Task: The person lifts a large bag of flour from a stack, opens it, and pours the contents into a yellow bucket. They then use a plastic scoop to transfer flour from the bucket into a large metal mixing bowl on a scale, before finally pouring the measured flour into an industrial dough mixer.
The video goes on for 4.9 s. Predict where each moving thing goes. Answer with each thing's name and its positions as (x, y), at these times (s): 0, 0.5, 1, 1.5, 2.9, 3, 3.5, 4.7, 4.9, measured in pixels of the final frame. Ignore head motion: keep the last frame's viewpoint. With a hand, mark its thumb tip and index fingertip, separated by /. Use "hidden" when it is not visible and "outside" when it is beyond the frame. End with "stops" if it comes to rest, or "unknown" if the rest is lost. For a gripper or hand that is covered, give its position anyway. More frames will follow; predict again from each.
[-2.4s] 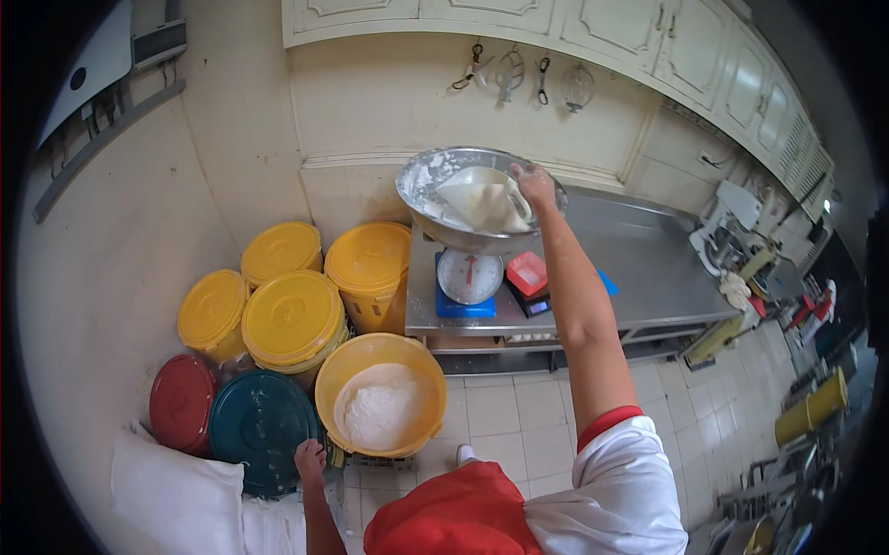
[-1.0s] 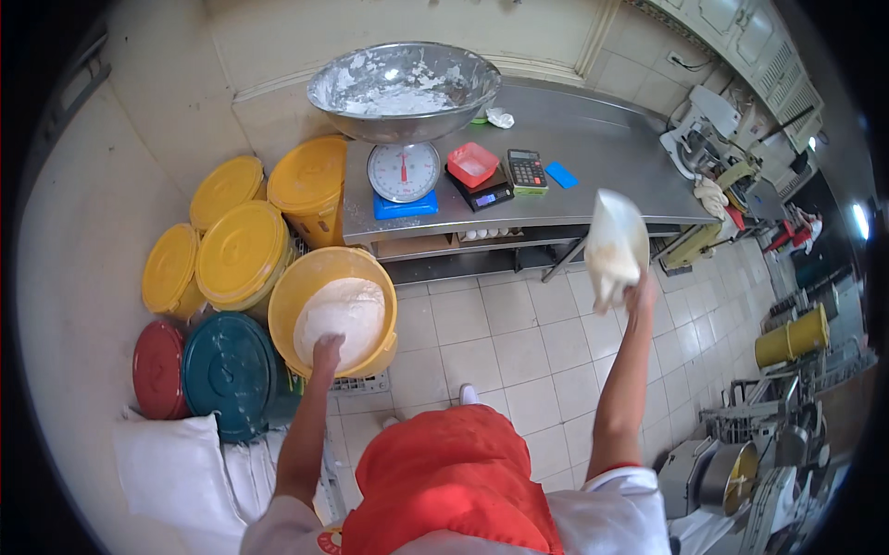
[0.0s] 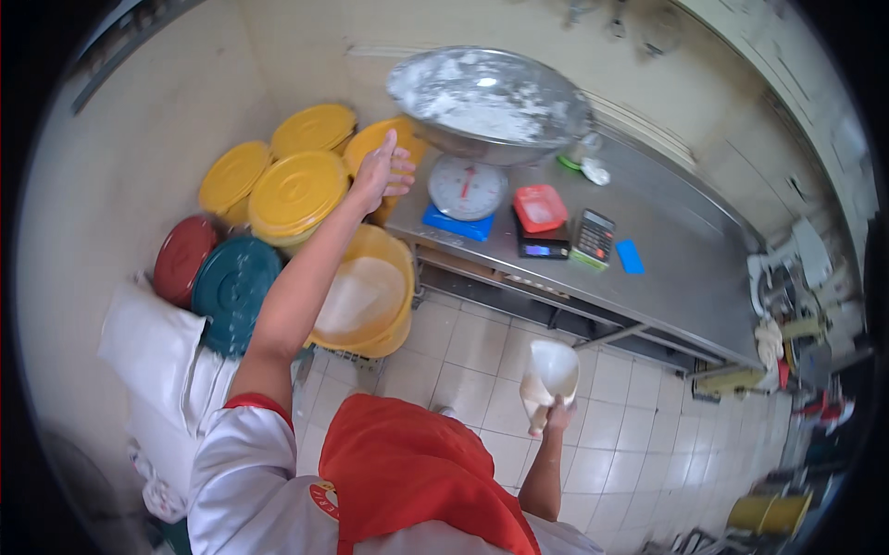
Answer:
white plastic jug scoop: (549, 380) (380, 298) (335, 297) (329, 296) (322, 270) (328, 251) (406, 87) (499, 10) (430, 28)
left hand: (382, 136)/(395, 160) (233, 336)/(246, 344) (253, 434)/(264, 442) (228, 428)/(239, 435) (256, 345)/(254, 348) (283, 320)/(281, 322) (365, 218)/(371, 229) (288, 293)/(292, 299) (269, 317)/(278, 327)
right hand: (552, 397)/(564, 398) (397, 305)/(409, 311) (331, 291)/(345, 288) (325, 295)/(341, 296) (351, 271)/(353, 273) (363, 254)/(363, 257) (453, 50)/(444, 86) (503, 9)/outside outside/(462, 11)

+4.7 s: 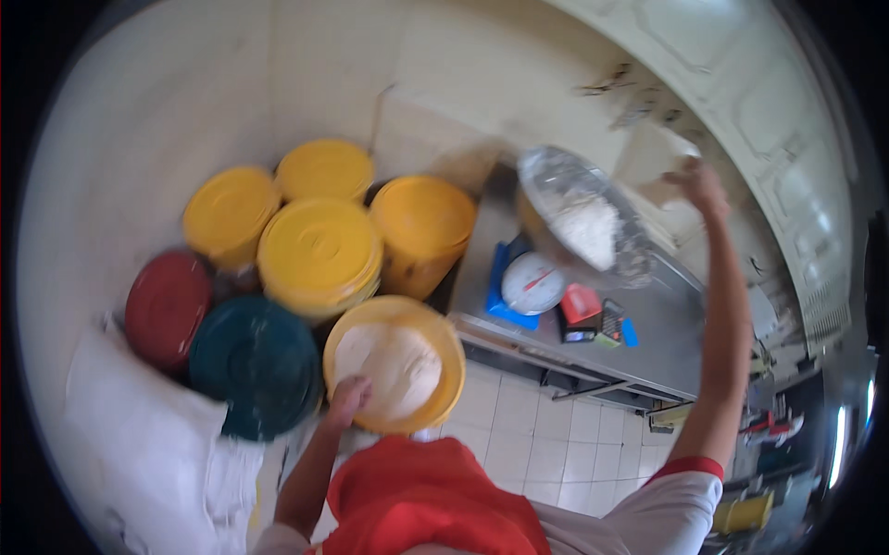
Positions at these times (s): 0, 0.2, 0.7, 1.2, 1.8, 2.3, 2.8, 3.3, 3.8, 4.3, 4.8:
white plastic jug scoop: (658, 173) (627, 182) (422, 347) (415, 375) (383, 375) (398, 372) (424, 345) (580, 231) (606, 220) (658, 197) (473, 277)
left hand: (365, 379)/(367, 385) (317, 393)/(323, 402) (269, 418)/(293, 427) (268, 429)/(296, 436) (265, 426)/(294, 438) (265, 427)/(291, 437) (271, 461)/(282, 469) (289, 448)/(296, 460) (302, 455)/(310, 462) (276, 436)/(295, 443) (287, 419)/(295, 411)
right hand: (668, 180)/(682, 171) (662, 173)/(662, 188) (416, 354)/(433, 345) (417, 385)/(431, 383) (387, 388)/(399, 391) (424, 390)/(423, 391) (457, 365)/(454, 365) (634, 246)/(626, 261) (626, 231)/(629, 226) (661, 209)/(671, 214) (523, 282)/(513, 297)

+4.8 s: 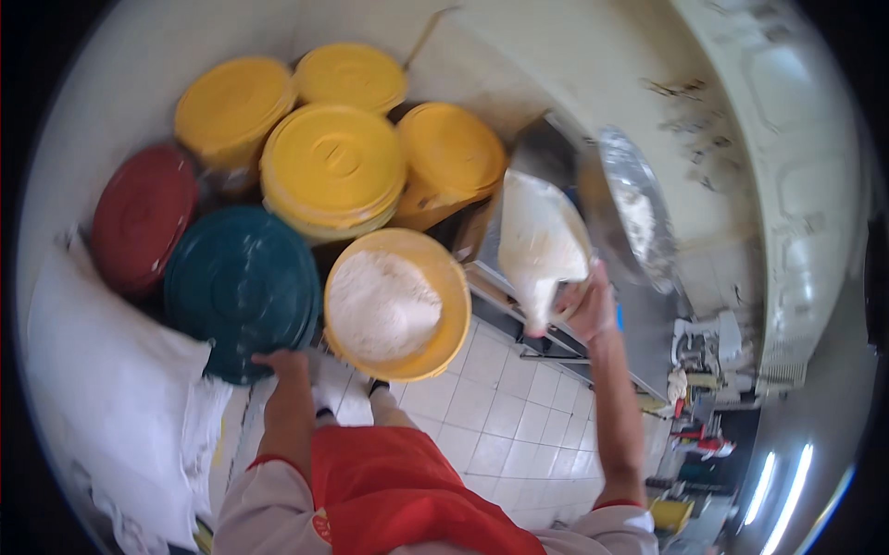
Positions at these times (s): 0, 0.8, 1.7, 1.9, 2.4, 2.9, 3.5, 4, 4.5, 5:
white plastic jug scoop: (542, 247) (398, 306) (395, 317) (414, 320) (544, 309) (697, 251) (692, 222) (679, 239) (733, 257) (489, 270)
left hand: (273, 355)/(282, 344) (260, 366)/(289, 371) (237, 377)/(256, 378) (225, 415)/(242, 418) (237, 385)/(250, 388) (244, 402)/(252, 398) (253, 417)/(258, 416) (256, 381)/(262, 384) (296, 347)/(295, 353) (319, 348)/(296, 348)
right hand: (593, 269)/(580, 281) (398, 310)/(409, 315) (426, 340)/(421, 341) (439, 347)/(434, 347) (576, 342)/(572, 346) (721, 248)/(712, 264) (690, 231)/(700, 220) (676, 259)/(689, 245) (740, 253)/(744, 263) (539, 281)/(539, 284)

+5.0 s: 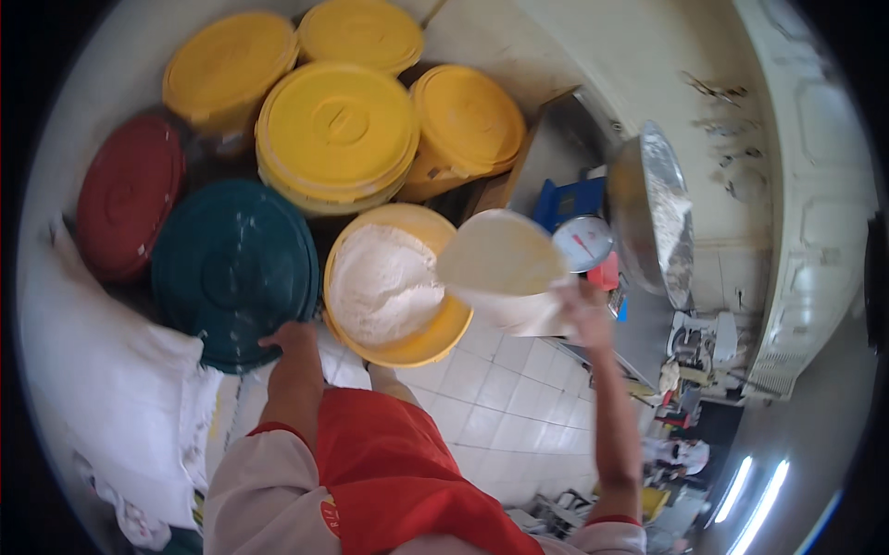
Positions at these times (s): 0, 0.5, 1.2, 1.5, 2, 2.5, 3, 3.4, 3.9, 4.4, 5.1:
white plastic jug scoop: (507, 271) (415, 310) (374, 303) (385, 285) (433, 285) (529, 306) (716, 280) (706, 235) (713, 213) (718, 232) (735, 285)
left hand: (316, 329)/(292, 328) (279, 328)/(285, 348) (265, 342)/(289, 351) (252, 339)/(271, 336) (231, 426)/(249, 431) (261, 360)/(277, 363) (263, 385)/(274, 385) (264, 390)/(276, 389) (275, 382)/(285, 380) (260, 391)/(270, 389) (290, 356)/(285, 360)
right hand: (560, 292)/(558, 291) (411, 312)/(423, 311) (385, 300)/(390, 310) (412, 310)/(412, 316) (457, 316)/(455, 322) (559, 346)/(554, 346) (743, 309)/(734, 324) (705, 249)/(718, 247) (709, 230)/(716, 222) (708, 247)/(717, 235) (762, 300)/(749, 316)

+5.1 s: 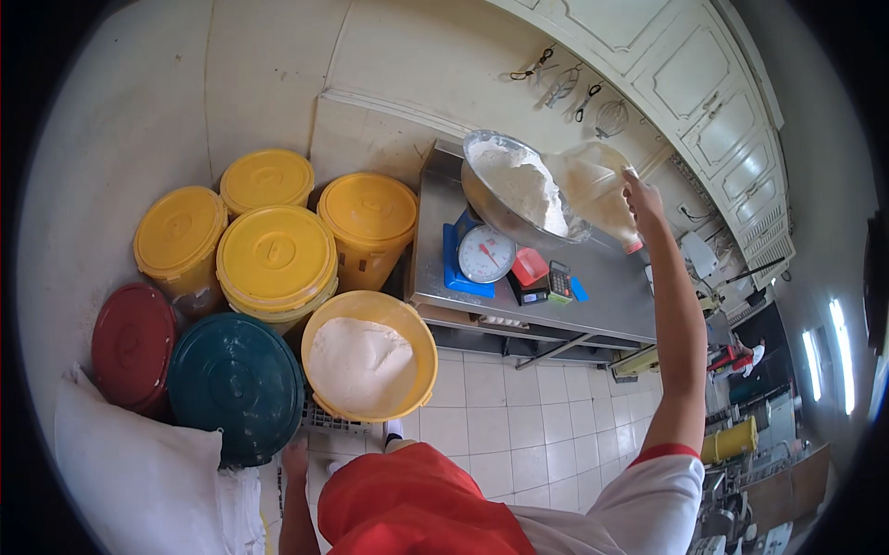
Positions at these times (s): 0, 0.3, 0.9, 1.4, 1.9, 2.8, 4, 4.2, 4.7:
white plastic jug scoop: (597, 189) (494, 252) (413, 386) (384, 369) (378, 363) (404, 335) (583, 191) (591, 189) (589, 178)
left hand: (307, 441)/(305, 448) (311, 379)/(292, 378) (295, 361)/(269, 365) unknown
right hand: (627, 178)/(631, 199) (557, 245)/(543, 256) (410, 372)/(410, 381) (387, 367)/(396, 375) (404, 385)/(405, 389) (445, 355)/(439, 359) (597, 207)/(607, 197) (600, 202)/(611, 191) (590, 186)/(604, 181)

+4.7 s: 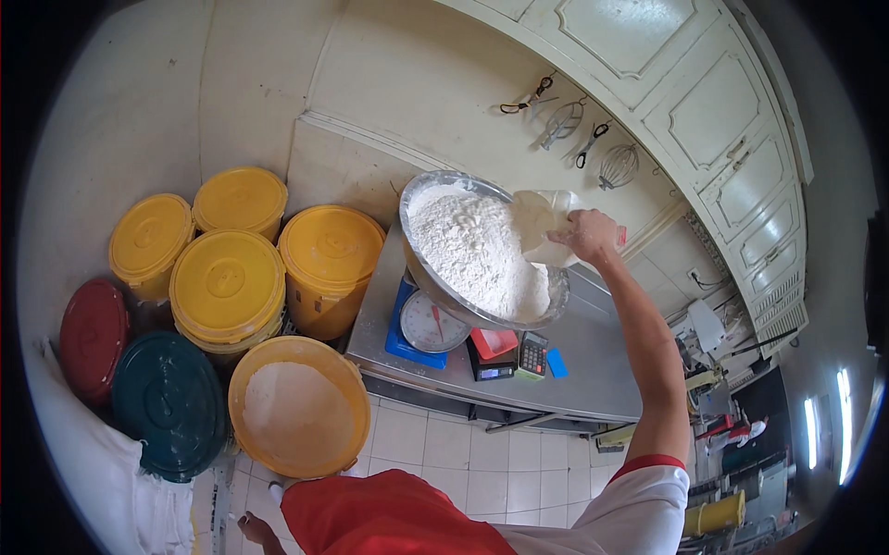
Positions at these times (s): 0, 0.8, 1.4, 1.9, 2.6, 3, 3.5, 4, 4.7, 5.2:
white plastic jug scoop: (550, 228) (541, 206) (579, 231) (558, 246) (322, 429) (290, 417) (288, 410) (299, 404) (480, 325) (554, 231)
left hand: (245, 511)/(243, 516) (235, 530)/(242, 536) (203, 516)/(208, 523) (214, 449)/(207, 446) (224, 417)/(197, 403) (227, 422)/(200, 406) unknown
right hand: (550, 239)/(573, 233) (547, 227)/(556, 211) (562, 243)/(587, 231) (627, 226)/(627, 267) (312, 429)/(331, 427) (298, 430)/(308, 440) (307, 431)/(308, 436) (321, 432)/(321, 436) (532, 351)/(524, 363) (572, 222)/(586, 231)

